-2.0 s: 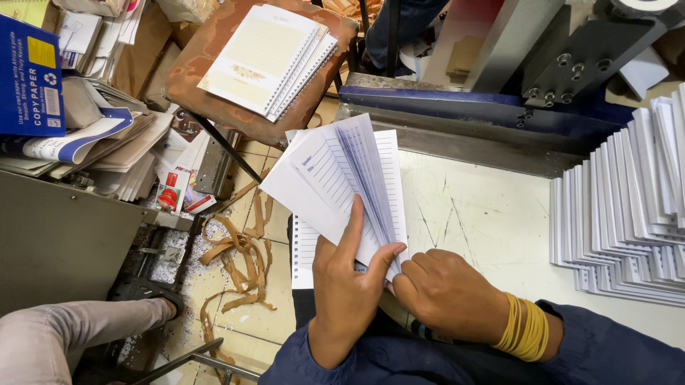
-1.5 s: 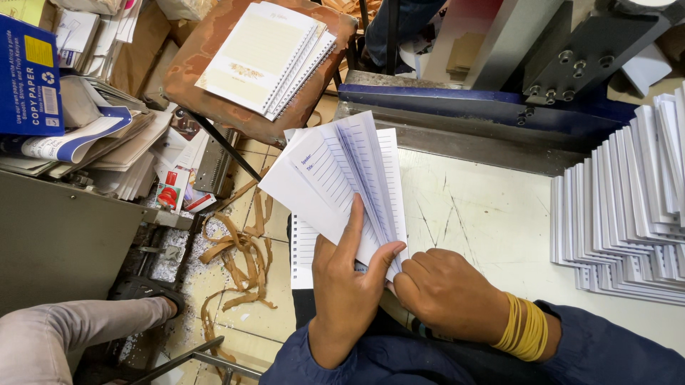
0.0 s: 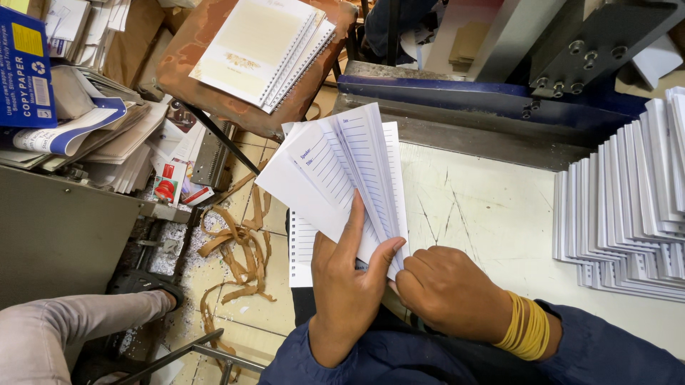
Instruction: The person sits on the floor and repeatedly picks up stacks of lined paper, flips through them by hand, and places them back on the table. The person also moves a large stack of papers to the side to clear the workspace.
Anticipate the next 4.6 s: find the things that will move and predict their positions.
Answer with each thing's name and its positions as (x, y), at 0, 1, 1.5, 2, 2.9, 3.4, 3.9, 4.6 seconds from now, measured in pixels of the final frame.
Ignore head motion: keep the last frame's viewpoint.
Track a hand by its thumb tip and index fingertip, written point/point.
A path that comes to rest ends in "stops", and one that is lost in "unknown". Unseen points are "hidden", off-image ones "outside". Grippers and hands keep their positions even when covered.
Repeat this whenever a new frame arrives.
right hand: (403, 282)/(425, 302) (410, 283)/(421, 298) (407, 281)/(424, 299) (403, 286)/(424, 299) (405, 283)/(420, 301) (406, 283)/(422, 301) (402, 283)/(423, 302) (391, 296)/(425, 300)

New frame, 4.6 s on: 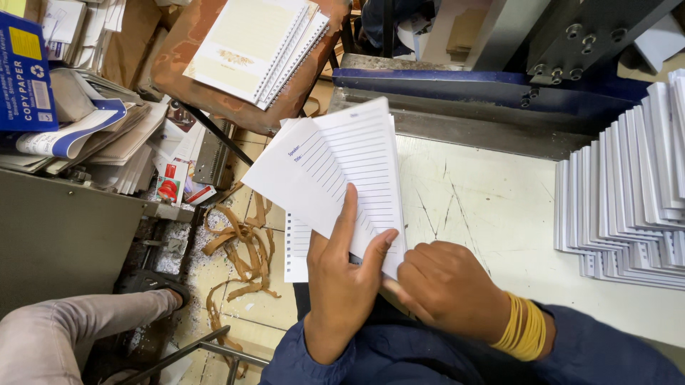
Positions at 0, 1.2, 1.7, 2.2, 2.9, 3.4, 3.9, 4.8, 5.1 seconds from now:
batch of lined punched sheets: (334, 176) (335, 182) (337, 182) (344, 181) (344, 180) (337, 191) (368, 199) (517, 256) (516, 258)
left hand: (388, 240)/(347, 193) (393, 242)/(339, 182) (393, 239)/(339, 182) (377, 234)/(364, 189) (392, 238)/(355, 189) (368, 237)/(300, 184) (294, 249)/(217, 174) (466, 269)/(474, 253) (452, 269)/(463, 253)
right hand: (389, 292)/(423, 295) (394, 279)/(414, 298) (388, 280)/(415, 296) (390, 280)/(416, 299) (390, 280)/(417, 297) (393, 259)/(392, 244) (445, 221)/(418, 198) (528, 278)/(525, 281) (526, 282)/(522, 273)

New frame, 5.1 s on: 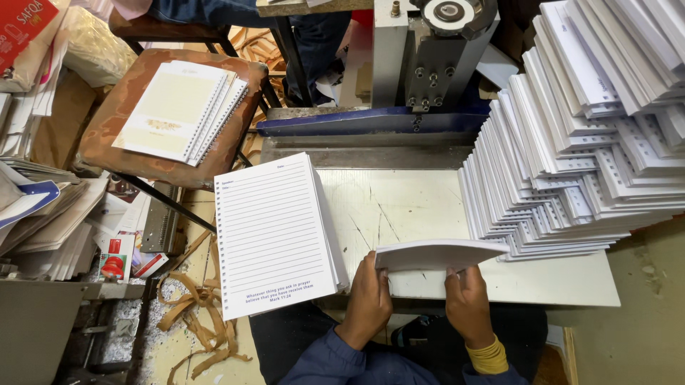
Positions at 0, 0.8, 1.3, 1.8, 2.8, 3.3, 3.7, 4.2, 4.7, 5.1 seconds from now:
batch of lined punched sheets: (435, 256) (422, 206) (417, 210) stops
batch of lined punched sheets: (274, 234) (274, 234) (274, 234) (274, 234) (270, 230) (269, 224) (266, 220) (262, 221) (264, 218) (255, 210)
left hand: (384, 277)/(390, 261) (393, 243)/(382, 220) (407, 302)/(410, 280) (277, 329)/(197, 274) (274, 311)/(218, 278) (285, 259)/(294, 259) (286, 259)/(286, 257) (310, 256)/(281, 252) (309, 254)/(279, 251) (295, 258)/(292, 248)
right hand: (451, 276)/(447, 270) (460, 252)/(464, 228) (425, 268)/(433, 282) (319, 313)/(338, 267) (313, 313)/(335, 261) (327, 286)/(352, 301) (337, 292)/(346, 307) (328, 291)/(345, 308) (318, 295)/(344, 305) (320, 293)/(346, 306)

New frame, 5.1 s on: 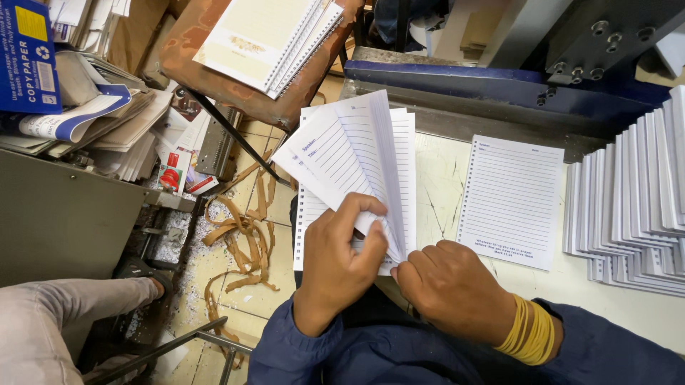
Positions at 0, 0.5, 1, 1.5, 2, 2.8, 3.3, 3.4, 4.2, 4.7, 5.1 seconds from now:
left hand: (385, 232)/(380, 220) (399, 234)/(376, 228) (396, 233)/(363, 230) (400, 236)/(377, 224) (399, 235)/(374, 228) (405, 243)/(366, 188) (383, 239)/(348, 183) (374, 239)/(366, 189) (407, 240)/(364, 188) stops

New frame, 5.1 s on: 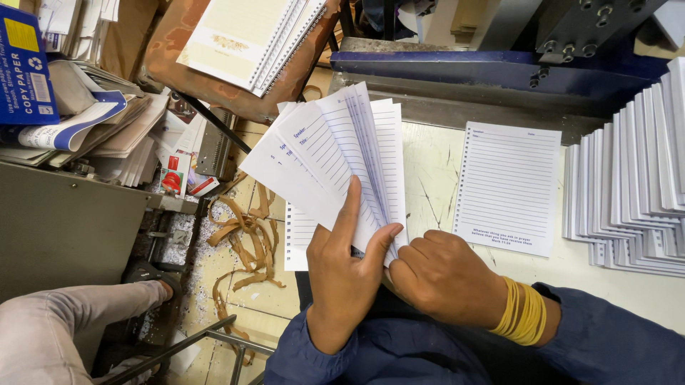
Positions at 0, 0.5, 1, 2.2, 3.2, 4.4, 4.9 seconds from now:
batch of lined punched sheets: (329, 164) (328, 162) (316, 178) (288, 177) (300, 176) (306, 175) (309, 176)
left hand: (397, 234)/(353, 187) (395, 232)/(355, 186) (356, 233)/(315, 182) (321, 240)/(345, 202) (332, 232)/(359, 206) (359, 222)/(343, 183) (344, 220)/(342, 184)
right hand: (390, 265)/(421, 290) (390, 265)/(422, 289) (394, 278)/(432, 283) (384, 283)/(408, 221) (394, 269)/(430, 284) (394, 264)/(419, 286) (388, 268)/(413, 287)

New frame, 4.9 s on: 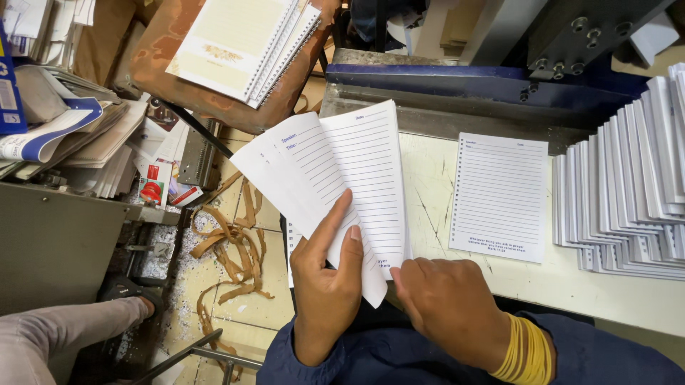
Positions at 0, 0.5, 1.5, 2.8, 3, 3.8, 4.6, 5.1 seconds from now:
batch of lined punched sheets: (312, 189) (332, 181) (340, 177) (338, 180) (338, 180) (343, 181) stops
left hand: (353, 235)/(349, 198) (399, 248)/(344, 191) (386, 236)/(364, 194) (400, 243)/(355, 193) (397, 241)/(356, 193) (373, 243)/(326, 179) (402, 243)/(355, 190) (404, 241)/(356, 189)

